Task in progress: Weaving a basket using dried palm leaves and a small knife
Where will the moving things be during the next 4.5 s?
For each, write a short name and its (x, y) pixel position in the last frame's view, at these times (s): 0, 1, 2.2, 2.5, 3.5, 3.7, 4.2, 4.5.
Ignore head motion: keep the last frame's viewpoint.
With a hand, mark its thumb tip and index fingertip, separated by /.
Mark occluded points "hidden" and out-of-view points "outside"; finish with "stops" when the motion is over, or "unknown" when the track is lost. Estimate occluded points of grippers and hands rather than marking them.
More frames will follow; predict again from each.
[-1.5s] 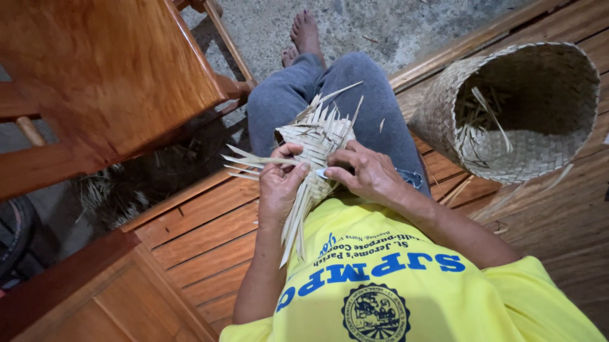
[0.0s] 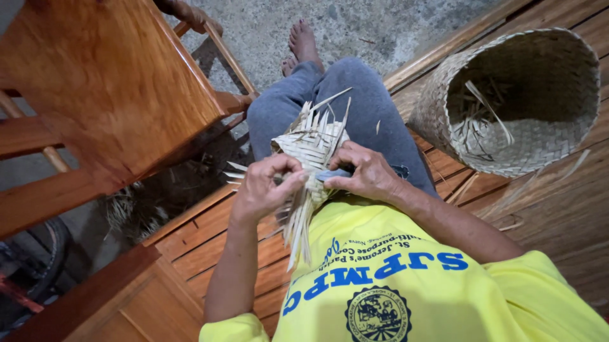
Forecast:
left hand: (305, 178)/(301, 177) (305, 168)/(305, 167) (309, 175)/(305, 173) (311, 173)/(305, 170) (300, 168)/(300, 167) (296, 170)/(293, 170) (296, 168)/(294, 167) (305, 167)/(302, 166)

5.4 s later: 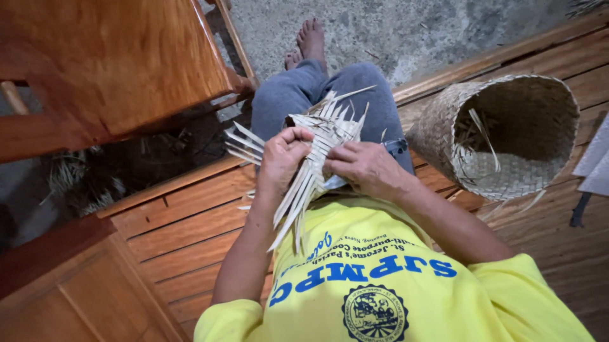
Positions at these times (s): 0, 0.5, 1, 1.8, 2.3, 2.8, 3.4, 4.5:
small knife: (366, 165) (385, 186) (388, 188) (354, 179) stops
left hand: (308, 148)/(311, 137) (303, 149)/(310, 136) (315, 176)/(319, 165) (297, 172)/(309, 158) (297, 168)/(302, 167) (296, 172)/(290, 176) (288, 176)/(283, 180) (307, 163)/(305, 162)
right hand: (334, 168)/(328, 168) (365, 209)/(357, 193) (366, 202)/(365, 191) (336, 188)/(332, 169) (329, 187)/(330, 172) (328, 187)/(329, 173) (328, 186)/(329, 173) (327, 192)/(328, 173)

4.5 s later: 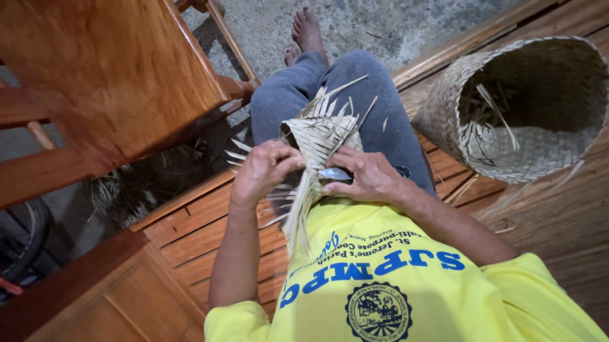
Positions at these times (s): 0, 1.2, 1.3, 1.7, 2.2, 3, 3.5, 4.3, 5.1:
small knife: (346, 174) (383, 179) (387, 180) (345, 192) (349, 175) (351, 172) stops
left hand: (301, 163)/(299, 162) (296, 148)/(293, 166) (296, 146)/(296, 160) (317, 187)/(316, 155) (303, 162)/(297, 149) (313, 165)/(301, 151) (314, 170)/(324, 169) (314, 164)/(310, 169) (313, 164)/(299, 167)
right hand: (325, 190)/(325, 170) (369, 201)/(354, 190) (366, 190)/(354, 185) (339, 181)/(331, 177) (329, 181)/(327, 166) (330, 178)/(334, 167) (331, 175)/(339, 164) (330, 174)/(338, 165) (326, 175)/(335, 165)

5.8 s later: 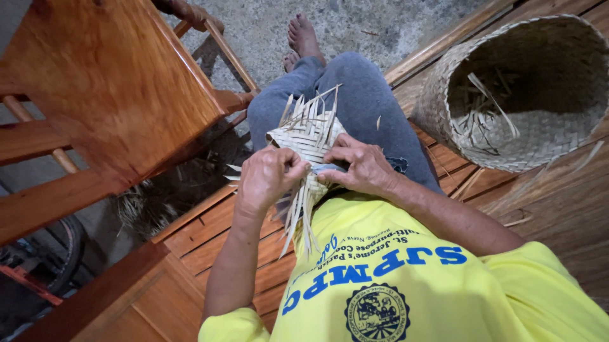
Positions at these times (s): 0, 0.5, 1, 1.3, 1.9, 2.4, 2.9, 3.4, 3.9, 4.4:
left hand: (305, 167)/(292, 173) (309, 164)/(299, 167) (306, 166)/(306, 160) (307, 167)/(307, 162) (305, 164)/(293, 168) (305, 165)/(297, 167) (304, 166)/(301, 169) (307, 167)/(302, 170) (301, 167)/(303, 160) (311, 157)/(302, 147)
right hand: (320, 177)/(327, 165) (322, 180)/(327, 165) (323, 172)/(330, 165) (323, 172)/(331, 165) (321, 172)/(330, 164) (321, 172)/(330, 164) (321, 174)/(328, 165) (321, 174)/(328, 165) (327, 173)/(329, 163) (333, 171)/(335, 155)

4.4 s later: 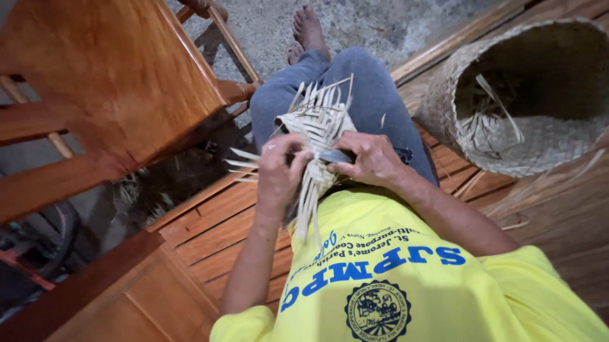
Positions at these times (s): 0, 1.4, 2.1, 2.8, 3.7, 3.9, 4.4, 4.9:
small unfinished palm-leaf basket: (315, 135) (297, 135) (314, 155) (306, 157) (303, 159) (305, 157) stops
small knife: (348, 157) (391, 187) (347, 190) (335, 178) (336, 167) stops
left hand: (313, 153)/(304, 143) (286, 158)/(269, 134) (316, 176)/(317, 172) (300, 174)/(307, 169) (293, 186)/(294, 187) (299, 185)/(296, 184) (301, 180)/(299, 182) (299, 177)/(298, 179)
right hand: (334, 168)/(336, 153) (383, 189)/(372, 170) (343, 186)/(328, 179) (324, 186)/(313, 167) (320, 177)/(318, 164) stops

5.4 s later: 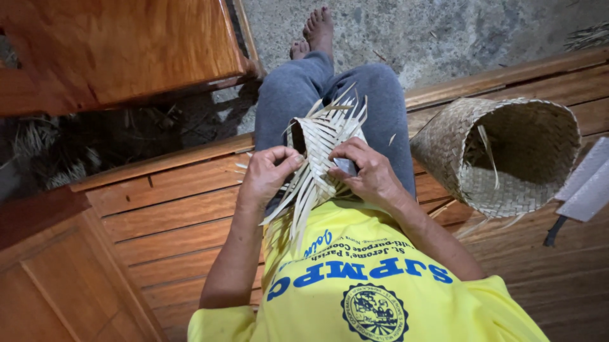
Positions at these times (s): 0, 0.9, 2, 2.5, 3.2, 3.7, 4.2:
small unfinished palm-leaf basket: (323, 147) (324, 146) (325, 143) (323, 145) (323, 142) (327, 147) (336, 146)
small knife: (348, 166) (348, 166) (360, 172) (358, 178) (366, 170) (376, 180) (380, 205)
left hand: (300, 162)/(300, 164) (313, 155)/(309, 155) (321, 153)/(316, 163) (323, 173)/(323, 163) (322, 166)/(322, 163) (316, 163)/(313, 161) (317, 158)/(310, 146)
right hand: (329, 172)/(331, 159) (330, 172)/(332, 159) (341, 164)/(327, 156) (342, 170)/(333, 159) (341, 168)/(335, 166) (341, 194)/(346, 178) (375, 204)/(370, 197)

